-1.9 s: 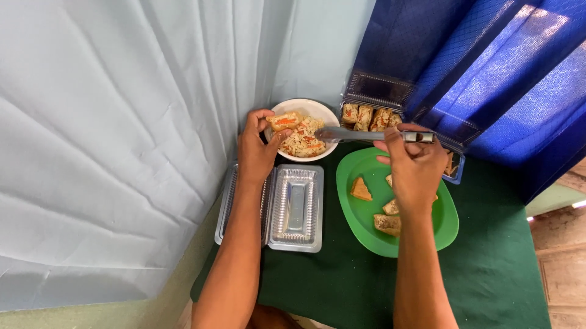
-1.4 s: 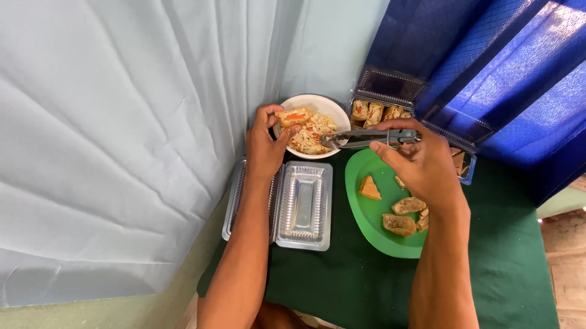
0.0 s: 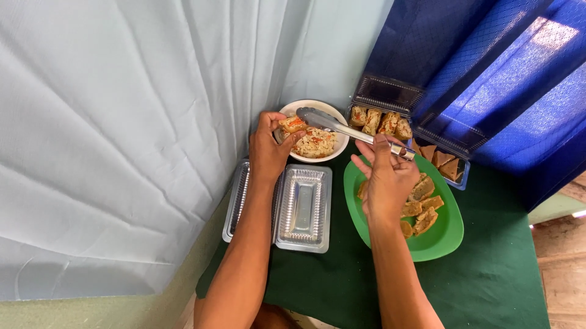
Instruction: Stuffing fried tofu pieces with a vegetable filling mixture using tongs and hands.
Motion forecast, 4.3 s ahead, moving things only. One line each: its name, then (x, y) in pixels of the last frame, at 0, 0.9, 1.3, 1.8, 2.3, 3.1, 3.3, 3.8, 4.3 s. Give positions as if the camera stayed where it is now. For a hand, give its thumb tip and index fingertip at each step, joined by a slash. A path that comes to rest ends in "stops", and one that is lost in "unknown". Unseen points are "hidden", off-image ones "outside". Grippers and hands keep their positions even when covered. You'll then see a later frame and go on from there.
metal tongs: (355, 133) (373, 133) (368, 140) (380, 137) (352, 142) (365, 135) (365, 136) (369, 140) (339, 140)
left hand: (306, 133)/(285, 121) (310, 137)/(293, 121) (310, 142)/(296, 122) (296, 127)/(276, 112) (300, 125)/(278, 110) (306, 134)/(290, 116) (307, 135)/(291, 116) (300, 126)/(280, 111) (299, 124)/(279, 112)
right hand: (381, 134)/(380, 136) (397, 133)/(398, 136) (387, 134)/(386, 137) (405, 132)/(408, 132) (359, 143)/(369, 139) (387, 137)/(390, 134) (388, 136)/(385, 139) (377, 141)/(390, 136) (348, 138)/(357, 137)

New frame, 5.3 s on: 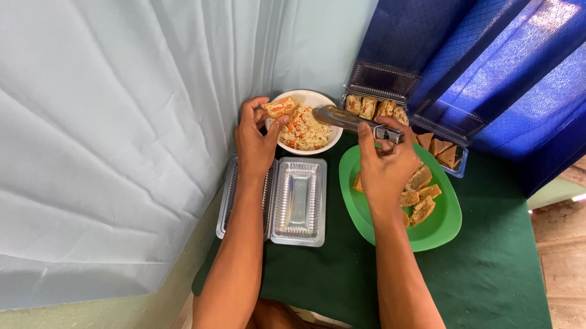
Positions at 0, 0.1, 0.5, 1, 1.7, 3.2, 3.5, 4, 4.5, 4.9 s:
stuffed fried tofu piece: (279, 108) (280, 108) (281, 109) (285, 116) (285, 113) (292, 117) stops
left hand: (286, 116)/(267, 101) (287, 116)/(267, 101) (288, 117)/(269, 101) (299, 126)/(283, 107) (294, 122)/(277, 104) (301, 127)/(285, 108) stops
right hand: (367, 121)/(378, 117) (366, 125)/(375, 120) (374, 122)/(383, 120) (374, 123)/(376, 120) (387, 124)/(400, 118) (382, 123)/(384, 127) (391, 122)/(404, 118) (379, 124)/(392, 116) (378, 127)/(411, 117) (384, 124)/(394, 119)

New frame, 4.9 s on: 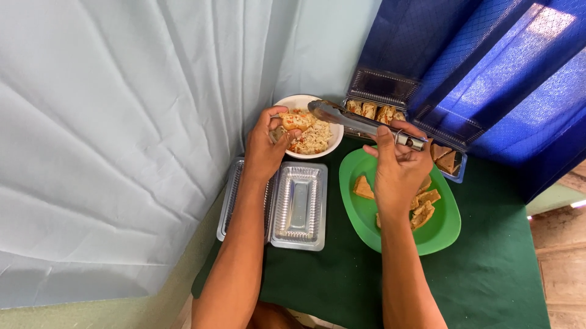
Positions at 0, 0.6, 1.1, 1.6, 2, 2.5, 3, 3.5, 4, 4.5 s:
metal tongs: (366, 126) (361, 130) (367, 126) (365, 133) (353, 131) (355, 130) (355, 132) (353, 130) (366, 133) (349, 138)
stuffed fried tofu piece: (296, 122) (289, 118) (292, 119) (290, 119) (289, 121) (291, 122) (288, 122) (285, 121) (280, 110) (282, 111)
left hand: (300, 133)/(287, 111) (298, 127)/(282, 108) (299, 130)/(284, 110) (300, 130)/(285, 109) (302, 131)/(288, 110) (298, 132)/(283, 113) (300, 134)/(284, 114) (301, 131)/(285, 113) (288, 119)/(268, 104) (290, 120)/(269, 104)
right hand: (384, 128)/(394, 124) (376, 133)/(389, 125) (391, 129)/(403, 125) (383, 137)/(396, 128) (367, 136)/(379, 127) (383, 127)/(377, 135) (379, 127)/(376, 134) (376, 128)/(375, 130) (378, 133)/(388, 131) (355, 135)/(364, 130)

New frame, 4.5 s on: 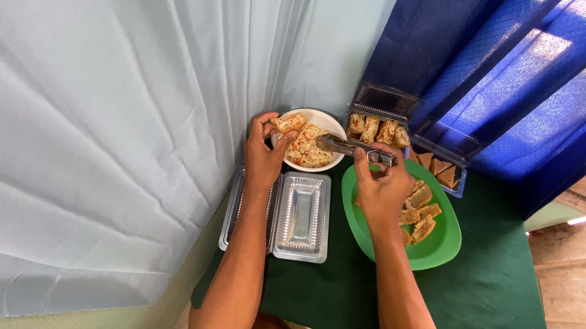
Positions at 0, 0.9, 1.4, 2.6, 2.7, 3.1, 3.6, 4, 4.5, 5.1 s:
metal tongs: (356, 151) (355, 144) (363, 142) (335, 143) (327, 149) (361, 137) (346, 144) (360, 143) (367, 145) (345, 146)
stuffed fried tofu piece: (289, 122) (296, 133) (298, 132) (287, 119) (287, 119) (289, 118) (288, 119) stops
left hand: (297, 132)/(277, 115) (309, 145)/(293, 126) (306, 144)/(293, 124) (294, 129)/(274, 113) (295, 128)/(275, 113) (295, 129)/(275, 113) (294, 130)/(274, 113) (292, 131)/(274, 114) (293, 132)/(273, 115) (297, 133)/(275, 110)
right hand: (362, 149)/(371, 144) (379, 144)/(383, 141) (387, 144)/(394, 140) (340, 145)/(354, 136) (330, 148)/(345, 138) (372, 133)/(383, 127) (345, 145)/(358, 137) (363, 146)/(378, 138) (374, 146)/(384, 143) (349, 147)/(360, 141)

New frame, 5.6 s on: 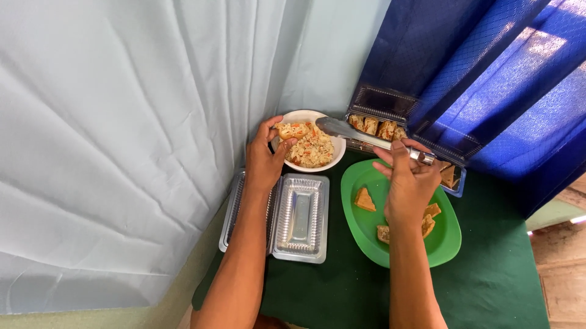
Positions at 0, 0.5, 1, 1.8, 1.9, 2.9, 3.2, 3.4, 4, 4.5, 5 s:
metal tongs: (375, 141) (360, 142) (362, 144) (353, 146) (357, 146) (376, 139) (362, 143) (366, 142) (356, 147) (376, 142) (362, 144)
stuffed fried tofu piece: (292, 131) (292, 132) (290, 130) (285, 125) (286, 126) (294, 132) (293, 133) (294, 133) (298, 138) (302, 136) (307, 141)
left hand: (297, 139)/(284, 118) (299, 143)/(287, 122) (296, 140)/(284, 119) (291, 135)/(275, 118) (292, 136)/(276, 119) (299, 143)/(286, 122) (300, 145)/(288, 122) (299, 145)/(288, 122) (305, 149)/(297, 122) (305, 149)/(297, 120) (308, 153)/(302, 122)
right hand: (396, 140)/(404, 143) (382, 144)/(389, 140) (383, 150)/(394, 142) (361, 146)/(371, 144) (372, 145)/(378, 144) (402, 142)/(407, 140) (382, 146)/(398, 144) (390, 143)/(401, 139) (384, 145)/(379, 155) (406, 140)/(403, 150) (391, 142)/(385, 152)

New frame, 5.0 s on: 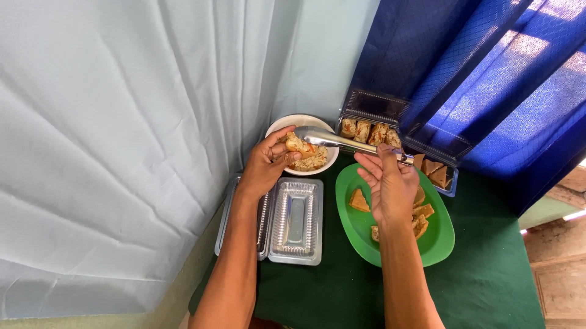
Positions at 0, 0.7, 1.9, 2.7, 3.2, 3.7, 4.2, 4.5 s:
metal tongs: (354, 146) (347, 151) (362, 148) (346, 151) (359, 153) (370, 149) (379, 145) (376, 147)
stuffed fried tofu piece: (300, 144) (299, 146) (294, 141) (297, 147) (295, 146) (299, 145) (293, 137) (291, 136)
left hand: (302, 156)/(296, 126) (299, 155)/(294, 130) (298, 153)/(288, 128) (301, 159)/(296, 135) (299, 157)/(293, 135) (299, 155)/(292, 134) (298, 149)/(286, 128) (295, 147)/(283, 127)
right hand: (382, 144)/(377, 154) (374, 149)/(368, 159) (393, 144)/(389, 154) (373, 150)/(367, 159) (388, 151)/(382, 161) (400, 148)/(395, 158) (411, 145)/(402, 157) (405, 147)/(402, 154)

